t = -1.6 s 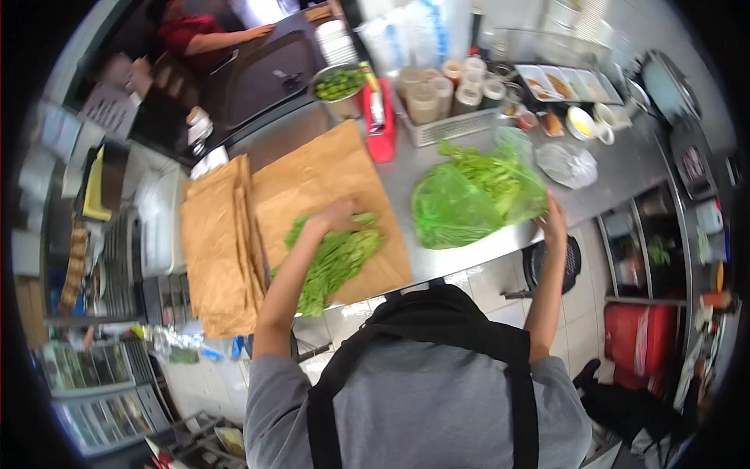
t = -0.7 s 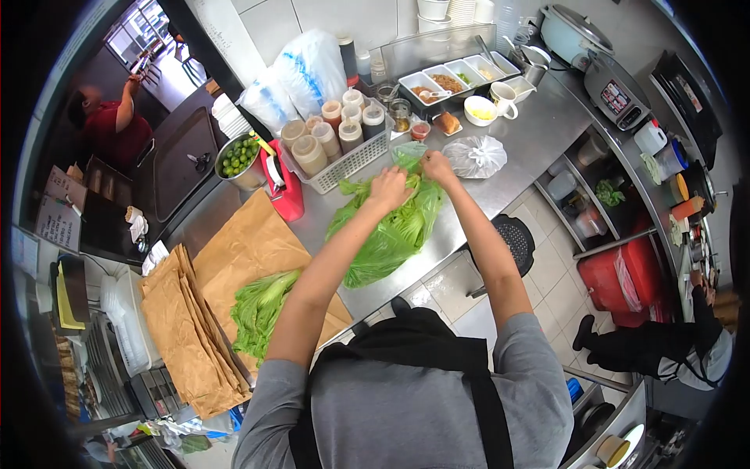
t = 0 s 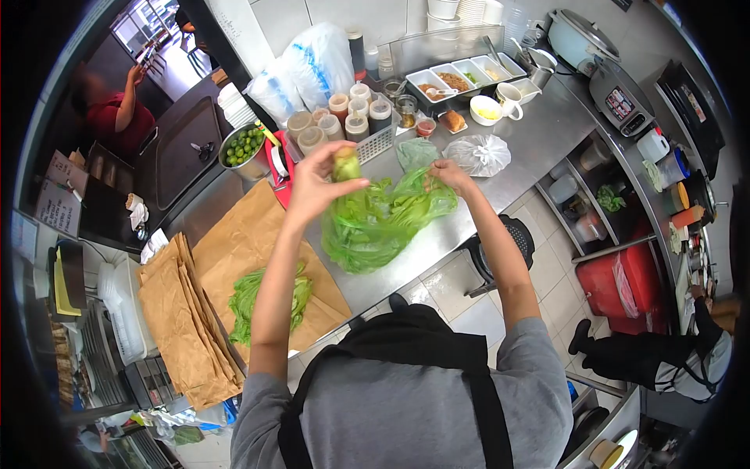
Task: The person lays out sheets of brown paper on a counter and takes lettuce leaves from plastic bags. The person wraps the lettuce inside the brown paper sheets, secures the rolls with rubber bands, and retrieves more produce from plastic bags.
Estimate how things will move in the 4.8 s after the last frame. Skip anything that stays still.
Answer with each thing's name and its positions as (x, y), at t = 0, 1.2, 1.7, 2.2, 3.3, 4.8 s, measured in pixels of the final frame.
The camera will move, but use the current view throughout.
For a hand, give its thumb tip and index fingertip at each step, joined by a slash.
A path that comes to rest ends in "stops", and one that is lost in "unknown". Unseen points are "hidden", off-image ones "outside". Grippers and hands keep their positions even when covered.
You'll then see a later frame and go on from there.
head of lettuce: (355, 193) (269, 202) (202, 274) (260, 320) (271, 308) (271, 308)
head of lettuce: hidden hidden (405, 220) (405, 220) (405, 220) (314, 231)
left hand: (365, 181)/(356, 146) (226, 158)/(198, 129) (150, 303)/(125, 275) (246, 352)/(228, 335) (239, 350)/(228, 326) (283, 229)/(262, 201)
right hand: (426, 171)/(426, 175) (360, 305)/(352, 285) (251, 306)/(213, 239) (285, 303)/(242, 300) (323, 258)/(316, 218) (427, 209)/(434, 204)

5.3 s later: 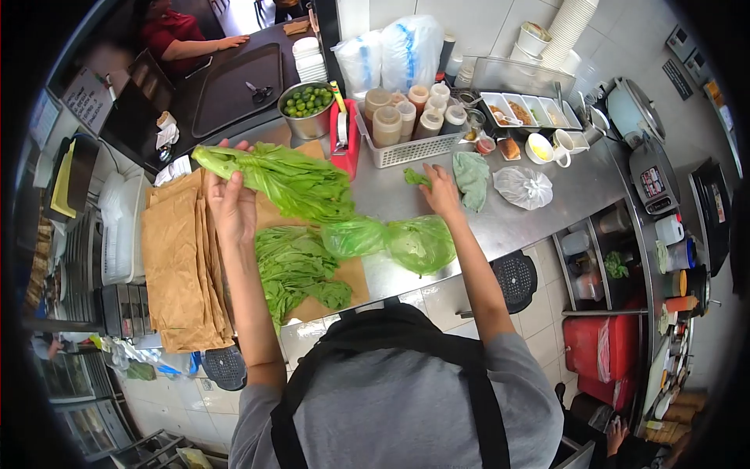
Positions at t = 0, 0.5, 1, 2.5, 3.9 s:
green plastic bag: (398, 242) (414, 240) (410, 228) stops
brown paper sheet: (293, 229) (293, 229) (293, 229) (282, 219) (254, 225)
head of lettuce: (284, 179) (302, 201) (271, 206) (303, 258) (302, 256)
left hand: (238, 171)/(225, 143) (263, 203)/(232, 169) (240, 221)/(203, 186) (275, 300)/(273, 269) (264, 283)/(270, 253)
right hand: (426, 185)/(427, 166) (391, 249)/(381, 238) (330, 251)/(319, 188) (342, 201)/(340, 199) (288, 287)/(289, 285)

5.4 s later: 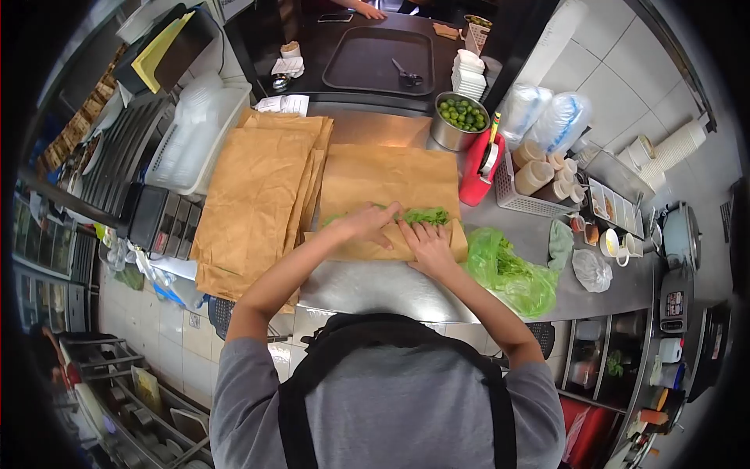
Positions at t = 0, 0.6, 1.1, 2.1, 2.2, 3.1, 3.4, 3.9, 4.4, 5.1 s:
head of lettuce: (422, 217) (357, 191) (352, 189) hidden hidden hidden hidden hidden hidden hidden
left hand: (390, 249)/(396, 218) (377, 244)/(394, 200) (374, 233)/(393, 196) (371, 261)/(386, 221) (375, 257)/(384, 217) (373, 241)/(384, 219) (374, 239)/(382, 212) (382, 246)/(384, 200) (375, 230)/(377, 198) (396, 226)/(399, 210)
right hand: (410, 262)/(402, 221) (412, 242)/(407, 203) (402, 165)/(408, 155) (377, 178)/(384, 173) (371, 180)/(377, 175) (416, 238)/(402, 204) (412, 246)/(388, 203) (412, 234)/(391, 196) (376, 180)/(374, 169) (407, 210)/(403, 208)

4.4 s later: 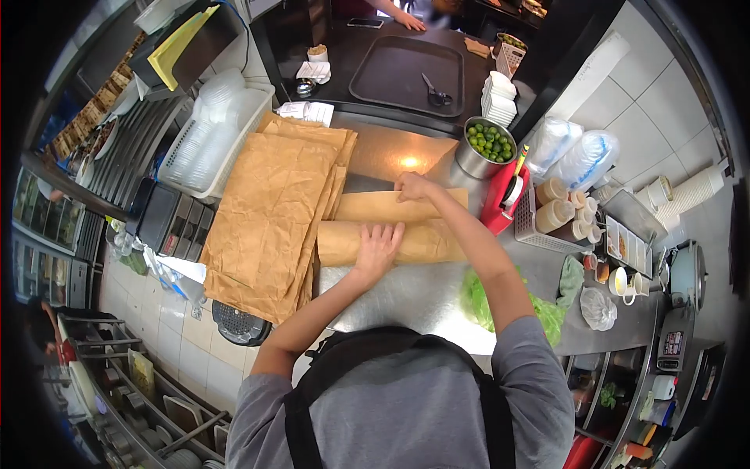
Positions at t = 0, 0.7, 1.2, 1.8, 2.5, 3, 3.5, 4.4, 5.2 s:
brown paper sheet: (396, 234) (413, 247) (414, 253) (412, 259) (368, 270) (160, 310) (168, 311) (146, 306) (158, 298)
green rubber band: hidden hidden hidden hidden hidden hidden hidden (152, 1) (127, 201)
left hand: (391, 256)/(398, 226) (414, 255)/(419, 240) (402, 275)/(414, 245) (387, 251)/(396, 230) (383, 276)/(368, 244) (172, 337)/(150, 331) (172, 332)/(158, 322) (146, 332)/(140, 321) (168, 321)/(132, 270)
right hand: (397, 203)/(396, 192) (427, 241)/(423, 238) (436, 282)/(427, 246) (436, 278)/(425, 247) (419, 232)/(404, 193) (120, 29)/(119, 31) outside outside (126, 218)/(124, 198)

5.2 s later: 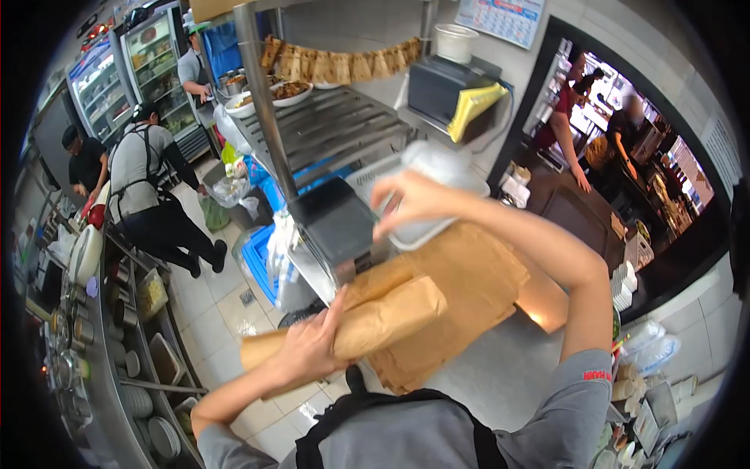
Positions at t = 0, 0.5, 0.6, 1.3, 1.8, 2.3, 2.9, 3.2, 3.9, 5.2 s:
green plastic bag: (566, 441) (566, 441) (566, 441) (566, 441) (566, 441) (550, 443) (540, 446) (521, 438) (377, 428) (224, 335)
brown paper sheet: (349, 331) (460, 372) (476, 382) (481, 412) (521, 383) (555, 346) stops
green rubber band: (381, 213) (489, 348) (506, 359) (484, 419) (504, 405) hidden hidden hidden hidden hidden
pale green cloth: (604, 442) (604, 442) (604, 442) (604, 442) (604, 442) (604, 442) (604, 442) (603, 442) (565, 447) (214, 354)
left hand: (353, 362)/(343, 288) (460, 393)/(460, 365) (470, 405)/(476, 383) (481, 418)/(480, 395) (522, 379)/(516, 365) (560, 339)/(550, 329) (552, 443)/(573, 438) (542, 436)/(553, 434) (367, 452)/(375, 445) (163, 322)/(160, 311)
right hand: (382, 235)/(382, 209) (511, 381)/(514, 324) (528, 387)/(534, 333) (552, 411)/(535, 419) (519, 423)/(516, 423) (585, 460)/(591, 468) (577, 442)/(576, 437) (585, 455)/(594, 444) (580, 443)/(581, 434) (173, 311)/(170, 283)

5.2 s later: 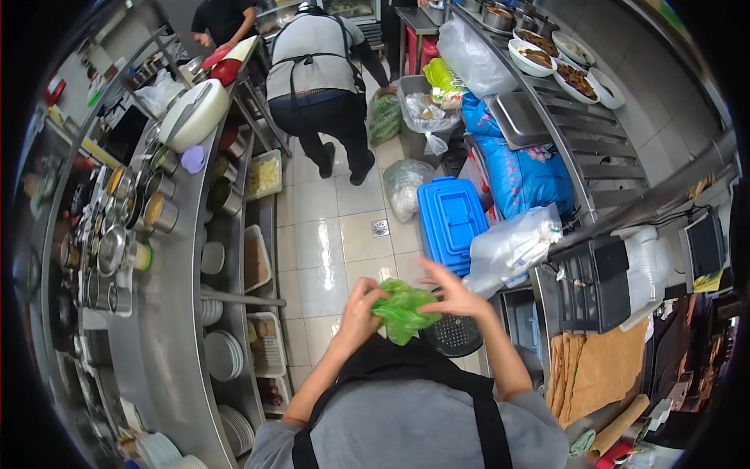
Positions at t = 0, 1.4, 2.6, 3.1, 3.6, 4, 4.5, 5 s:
green plastic bag: (405, 310) (411, 82) (411, 82) (390, 123) (380, 129) (397, 72) (423, 90) (423, 90)
left hand: (381, 310)/(385, 298) (367, 109)/(366, 103) (382, 157)/(383, 154) (375, 148)/(374, 143) (378, 148)/(377, 144) (378, 158)/(377, 155) (369, 181)/(360, 187) (380, 183)/(364, 178)
right hand: (420, 313)/(418, 262) (420, 118)/(422, 118) (400, 166)/(402, 166) (381, 161)/(385, 149) (378, 156)/(378, 152) (404, 95)/(406, 88) (404, 100)/(405, 103) (421, 180)/(422, 183)

